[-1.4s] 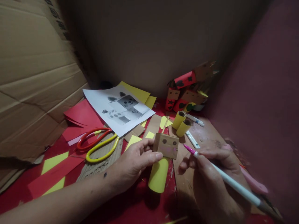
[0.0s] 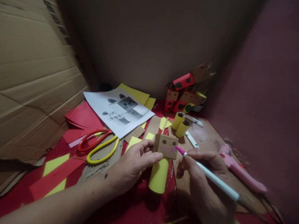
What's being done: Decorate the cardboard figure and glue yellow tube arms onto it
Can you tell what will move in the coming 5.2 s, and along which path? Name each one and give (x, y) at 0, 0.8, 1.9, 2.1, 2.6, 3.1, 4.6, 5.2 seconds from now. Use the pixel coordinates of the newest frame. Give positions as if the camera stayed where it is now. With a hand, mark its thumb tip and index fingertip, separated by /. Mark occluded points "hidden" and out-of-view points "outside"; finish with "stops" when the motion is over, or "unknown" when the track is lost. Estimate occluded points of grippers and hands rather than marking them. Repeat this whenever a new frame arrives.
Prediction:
cardboard figure with yellow tube body: (162, 161) (159, 155) (160, 157) stops
white marker with pink and brown tips: (216, 180) (208, 145) (197, 181) (194, 181) (194, 180) (192, 181) (210, 174) (205, 183)
left hand: (166, 153)/(165, 146) (162, 147)/(162, 139) (163, 150)/(161, 141) (165, 152)/(161, 141) (165, 153)/(161, 142) (166, 154)/(160, 143) (162, 153)/(161, 140) (163, 154)/(160, 141)
right hand: (186, 158)/(187, 158) (206, 141)/(220, 118) (170, 159)/(174, 161) (168, 157)/(171, 160) (168, 158)/(171, 161) (167, 156)/(169, 161) (178, 156)/(180, 160) (175, 162)/(178, 163)

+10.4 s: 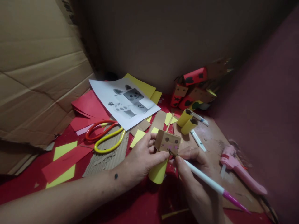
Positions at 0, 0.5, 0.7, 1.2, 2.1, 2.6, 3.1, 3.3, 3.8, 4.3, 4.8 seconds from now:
white marker with pink and brown tips: (207, 180) (208, 180) (213, 180) (210, 181) (207, 180) (208, 181) (207, 180) (208, 181) (210, 181) (212, 181) (217, 184)
right hand: (177, 156)/(180, 164) (179, 155)/(180, 161) (182, 154)/(183, 161) (181, 156)/(182, 160) (178, 155)/(180, 161) (178, 157)/(181, 163) (178, 155)/(180, 160) (178, 156)/(180, 162) (179, 157)/(181, 165) (180, 156)/(183, 161) (183, 155)/(186, 161)

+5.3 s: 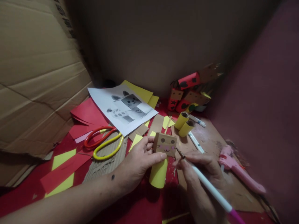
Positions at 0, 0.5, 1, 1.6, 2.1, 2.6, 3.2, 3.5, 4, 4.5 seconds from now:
cardboard figure with yellow tube body: (162, 158) (159, 153) (152, 137) (148, 134) (140, 125) (143, 128) (176, 144) (176, 145) stops
white marker with pink and brown tips: (210, 189) (209, 185) (203, 185) (200, 182) (196, 186) (200, 190) (230, 169) (228, 171) (224, 168) (230, 151)
left hand: (168, 153)/(163, 141) (164, 147)/(159, 136) (156, 134)/(151, 122) (152, 128)/(148, 121) (145, 120)/(141, 114) (148, 125)/(144, 115) (174, 151)/(169, 130) (174, 155)/(169, 130) (168, 154)/(166, 127) (148, 165)/(148, 159)
right hand: (182, 161)/(185, 161) (187, 159)/(186, 160) (183, 158)/(179, 159) (181, 159)/(177, 158) (177, 164)/(173, 160) (183, 165)/(178, 159) (211, 148)/(208, 144) (208, 151)/(205, 147) (206, 151)/(201, 147) (208, 153)/(202, 160)

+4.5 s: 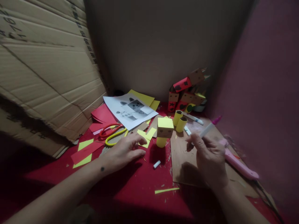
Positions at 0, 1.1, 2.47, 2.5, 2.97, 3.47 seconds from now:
white marker with pink and brown tips: (206, 131) (167, 157) (196, 137) (198, 137) (197, 141) (192, 143)
white marker cap: hidden (152, 139) (212, 124) (217, 129) (217, 133) (213, 136)
white marker cap: (157, 164) (157, 164) (161, 159) (162, 156) (168, 151) (169, 149)
left hand: (145, 149)/(146, 146) (156, 137)/(156, 143) (161, 159)/(162, 162) (164, 158)/(164, 160) (173, 152)/(170, 154) (170, 150)/(172, 154)
right hand: (189, 134)/(186, 141) (165, 162)/(168, 172) (188, 136)/(191, 138) (189, 136)/(191, 140) (185, 139)/(190, 144) (181, 144)/(184, 147)

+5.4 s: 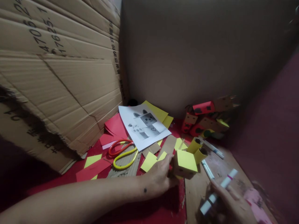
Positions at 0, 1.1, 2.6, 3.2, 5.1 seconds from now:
cardboard figure with yellow tube body: (184, 166) (178, 166) (177, 170) (177, 171) (178, 174)
white marker with pink and brown tips: (219, 192) (213, 191) (235, 185) (221, 171) (234, 182)
white marker cap: (233, 174) (216, 167) (228, 160) hidden hidden
white marker cap: (206, 208) (212, 214) (238, 208) hidden hidden
left hand: (181, 184)/(180, 165) (181, 185)/(179, 161) (181, 185)/(178, 159) (182, 191)/(180, 167) (182, 197)/(182, 187)
right hand: (209, 180)/(211, 190) (205, 176)/(205, 168) (220, 168)/(222, 162) (214, 163)/(211, 161) unknown

